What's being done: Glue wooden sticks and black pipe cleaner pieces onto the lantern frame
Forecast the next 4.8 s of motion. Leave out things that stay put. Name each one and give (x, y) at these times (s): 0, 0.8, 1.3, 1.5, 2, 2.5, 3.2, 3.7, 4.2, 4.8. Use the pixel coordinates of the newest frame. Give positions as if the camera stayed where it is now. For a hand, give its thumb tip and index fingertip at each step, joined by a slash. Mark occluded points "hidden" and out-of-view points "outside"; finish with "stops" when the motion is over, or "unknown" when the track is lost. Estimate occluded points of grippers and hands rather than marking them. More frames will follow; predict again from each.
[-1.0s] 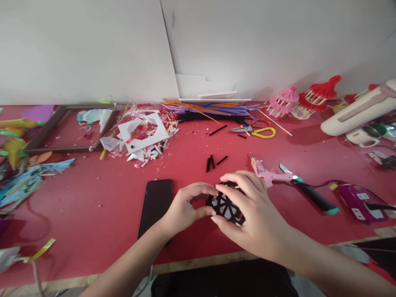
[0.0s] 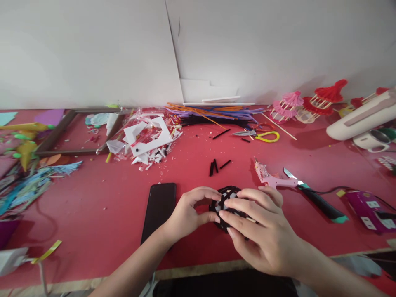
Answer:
right hand: (231, 228)/(220, 218) (237, 226)/(223, 215) (238, 228)/(224, 219) (240, 227)/(226, 216) (238, 225)/(224, 214) (239, 225)/(224, 212) (241, 224)/(224, 212) (242, 226)/(225, 213) stops

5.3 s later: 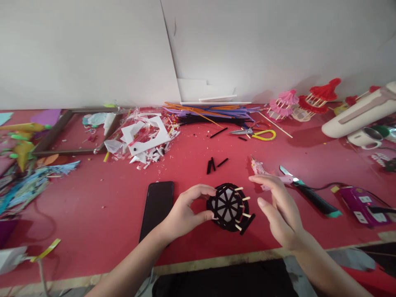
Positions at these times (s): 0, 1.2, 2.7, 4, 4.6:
black lantern frame with wooden sticks: (230, 207) (220, 199) (218, 183) stops
pink hot glue gun: (266, 172) (266, 172) (286, 200) (269, 215) (269, 216)
left hand: (217, 215)/(214, 197) (211, 216)/(209, 195) (221, 204)/(199, 171) (217, 198)/(202, 173) (216, 198)/(202, 173)
right hand: (261, 200)/(253, 181) (239, 209)/(238, 196) (276, 201)/(270, 199) (267, 214)/(264, 220) (267, 214)/(262, 218)

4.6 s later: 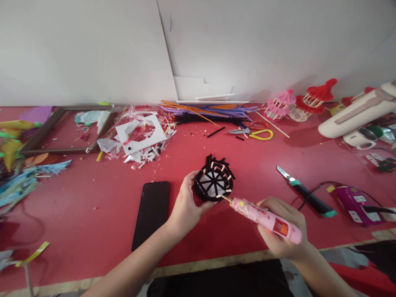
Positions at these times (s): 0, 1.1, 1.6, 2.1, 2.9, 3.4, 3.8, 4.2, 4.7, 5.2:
black lantern frame with wooden sticks: (215, 181) (215, 180) (215, 180) (214, 181) (209, 179) (218, 188) (224, 190) stops
pink hot glue gun: (265, 218) (274, 215) (275, 216) (270, 218) (260, 168) (264, 173) stops
left hand: (213, 199)/(198, 174) (212, 199)/(198, 173) (212, 199)/(198, 173) (212, 199)/(199, 174) (204, 198)/(186, 180) (202, 194)/(194, 180) (208, 201)/(206, 182) (209, 198)/(210, 194) stops
right hand: (263, 216)/(259, 219) (271, 211)/(269, 221) (271, 211)/(271, 224) (270, 213)/(265, 215) (256, 178)/(250, 166) (230, 205)/(225, 197) (232, 214)/(224, 211) (232, 215)/(223, 212) (254, 214)/(245, 221) (226, 154)/(221, 156)

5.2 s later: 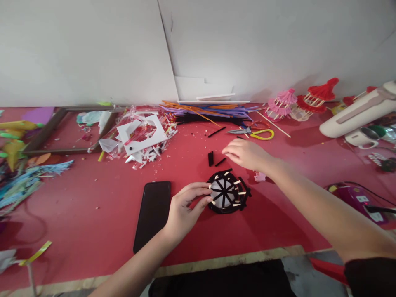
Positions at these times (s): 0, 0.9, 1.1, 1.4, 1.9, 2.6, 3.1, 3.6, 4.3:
black lantern frame with wooden sticks: (228, 191) (226, 184) (228, 183) (229, 186) (229, 186) (229, 186) (227, 183) (221, 184) (231, 198)
short black pipe cleaner piece: (220, 162) (220, 140) (221, 158) (220, 181) (220, 189) (218, 188) (216, 187) (222, 198) (233, 202)
left hand: (210, 197)/(212, 193) (212, 192)/(213, 188) (214, 192)/(215, 189) (217, 194)/(218, 190) (218, 194)/(219, 190) (218, 193)/(218, 190) (213, 192)/(214, 187) (214, 198)/(207, 193) (216, 207)/(222, 203)
right hand: (227, 154)/(222, 155) (223, 146)/(217, 141) (223, 160)/(220, 158) (225, 180)/(228, 186) (226, 188)/(232, 192) (224, 189)/(229, 193) (228, 181)/(231, 175) (236, 202)/(235, 202) (255, 199)/(254, 201)

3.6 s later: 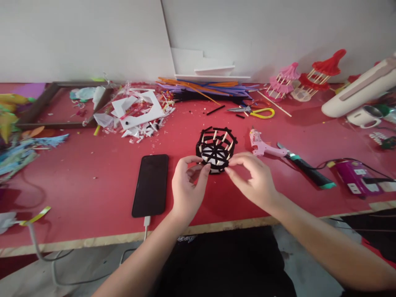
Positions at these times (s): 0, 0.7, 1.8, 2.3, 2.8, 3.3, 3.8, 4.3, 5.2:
black lantern frame with wooden sticks: (215, 151) (224, 160) (223, 158) stops
short black pipe cleaner piece: (216, 164) (226, 163) (226, 160) (227, 161) (226, 161) (225, 159) (224, 162) stops
left hand: (208, 166)/(201, 162) (210, 170)/(215, 163) (210, 160)/(217, 158) (209, 161)/(215, 161) (208, 161)/(215, 160) (208, 160)/(213, 160) (207, 160)/(212, 160) (208, 161)/(215, 162) (211, 166)/(220, 165)
right hand: (230, 169)/(230, 168) (249, 164)/(247, 163) (241, 162)/(237, 164) (240, 165)/(236, 166) (240, 163)/(237, 166) (240, 160)/(234, 161) (237, 164)/(233, 168) (237, 165)/(232, 167) (235, 167)/(229, 169)

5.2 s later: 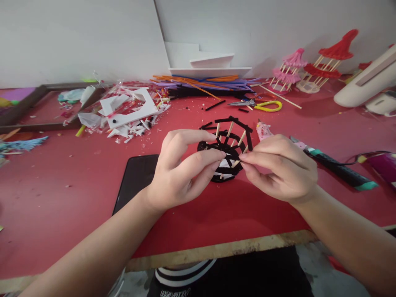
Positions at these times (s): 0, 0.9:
black lantern frame with wooden sticks: (225, 149) (217, 148)
short black pipe cleaner piece: (230, 156) (211, 156)
left hand: (212, 163)/(223, 159) (228, 171)/(212, 128)
right hand: (245, 162)/(238, 165) (234, 174)/(240, 173)

